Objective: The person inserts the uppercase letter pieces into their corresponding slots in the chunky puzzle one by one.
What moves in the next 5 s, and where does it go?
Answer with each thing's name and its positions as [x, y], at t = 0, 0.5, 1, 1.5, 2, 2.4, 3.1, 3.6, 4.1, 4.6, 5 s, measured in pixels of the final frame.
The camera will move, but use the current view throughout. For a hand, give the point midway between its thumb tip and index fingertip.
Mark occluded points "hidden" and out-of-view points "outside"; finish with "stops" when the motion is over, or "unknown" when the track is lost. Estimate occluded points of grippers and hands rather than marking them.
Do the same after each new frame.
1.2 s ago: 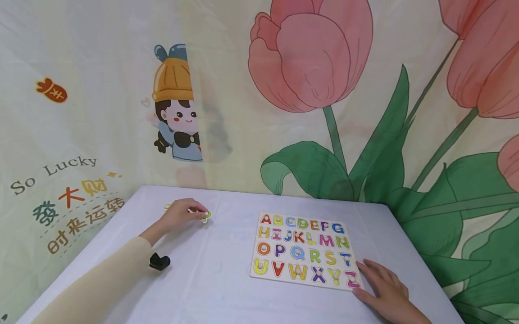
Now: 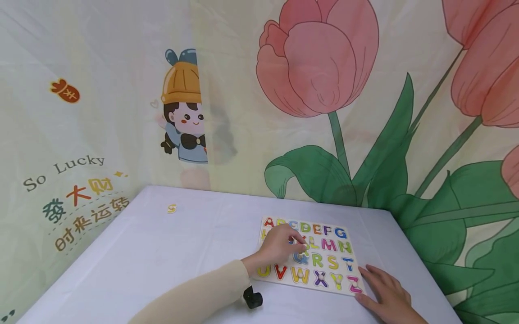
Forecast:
green letter R piece: [305, 251] [317, 260] stops
yellow letter S piece: [172, 209] [172, 209] [172, 209] [172, 209] [172, 209] [172, 208] [172, 208] [183, 214] [188, 220] stops
left hand: [305, 248] [316, 258] [317, 259] [307, 250] [247, 220] [188, 208] [167, 209] [179, 212] [185, 219] stops

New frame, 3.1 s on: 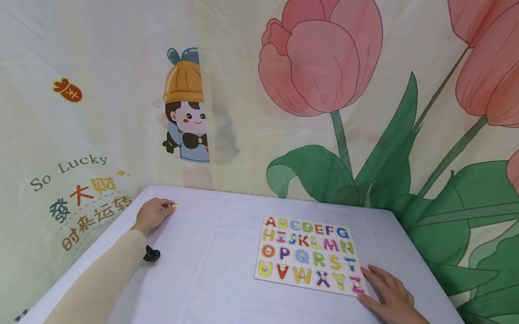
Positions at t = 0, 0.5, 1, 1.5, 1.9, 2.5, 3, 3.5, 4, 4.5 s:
yellow letter S piece: [174, 207] [185, 213] [190, 220] [190, 224] [190, 223] [190, 223] [193, 223] [223, 223] [272, 235] [315, 258]
left hand: [169, 208] [181, 212] [187, 218] [186, 223] [186, 220] [186, 222] [189, 221] [222, 223] [274, 232] [317, 256]

